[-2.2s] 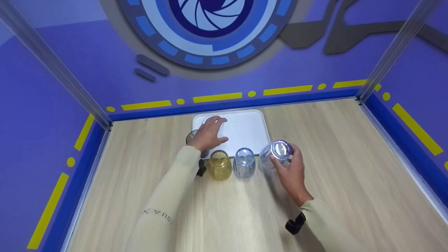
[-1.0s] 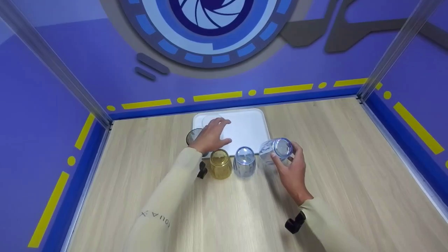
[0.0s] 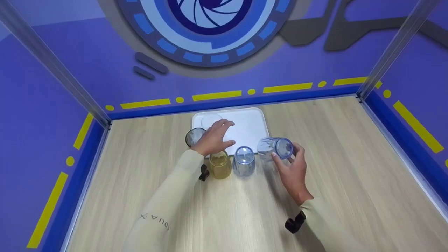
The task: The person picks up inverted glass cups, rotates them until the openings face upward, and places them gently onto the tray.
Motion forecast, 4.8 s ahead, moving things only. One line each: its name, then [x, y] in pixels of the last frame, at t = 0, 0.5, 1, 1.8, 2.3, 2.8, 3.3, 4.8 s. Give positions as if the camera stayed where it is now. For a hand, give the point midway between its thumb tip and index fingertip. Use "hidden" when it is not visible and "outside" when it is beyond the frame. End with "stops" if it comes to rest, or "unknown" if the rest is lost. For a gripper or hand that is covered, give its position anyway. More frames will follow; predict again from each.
light blue glass cup: [275, 148] [274, 148] [274, 146] [273, 146] [272, 145] [270, 145] stops
left hand: [237, 135] [240, 136] [243, 138] [248, 143] [251, 144] unknown

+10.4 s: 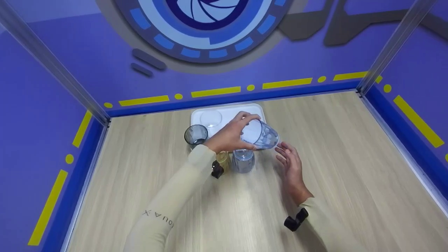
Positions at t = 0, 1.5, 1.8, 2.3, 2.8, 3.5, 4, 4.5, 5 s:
left hand: [261, 136] [263, 131] [264, 132] [264, 132] [264, 132] [267, 133] stops
right hand: [287, 149] [275, 154] [274, 155] [272, 157] [271, 159] stops

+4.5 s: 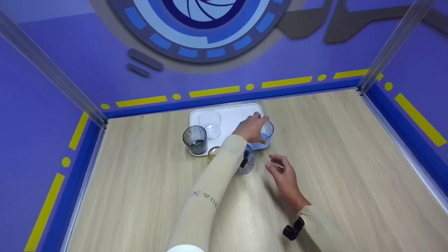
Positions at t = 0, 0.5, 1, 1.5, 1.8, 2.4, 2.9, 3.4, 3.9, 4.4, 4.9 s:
left hand: [270, 133] [270, 133] [268, 132] [267, 134] [264, 135] [259, 138] [257, 140] [256, 145] [256, 152] [254, 157] [252, 159]

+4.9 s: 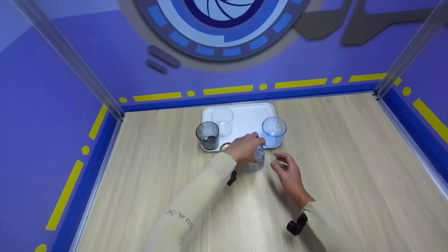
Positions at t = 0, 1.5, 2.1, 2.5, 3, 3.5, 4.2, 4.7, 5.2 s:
left hand: [263, 157] [261, 150] [258, 149] [257, 149] [255, 149] [255, 149] [253, 151] stops

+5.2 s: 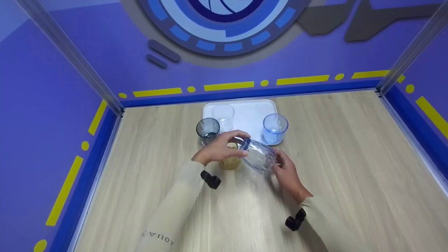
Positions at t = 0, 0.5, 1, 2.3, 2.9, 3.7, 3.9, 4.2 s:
left hand: [251, 149] [251, 150] [249, 151] [255, 159] stops
right hand: [270, 158] [267, 159] [267, 159] [271, 159] [273, 155] [268, 147] [263, 144] [256, 154]

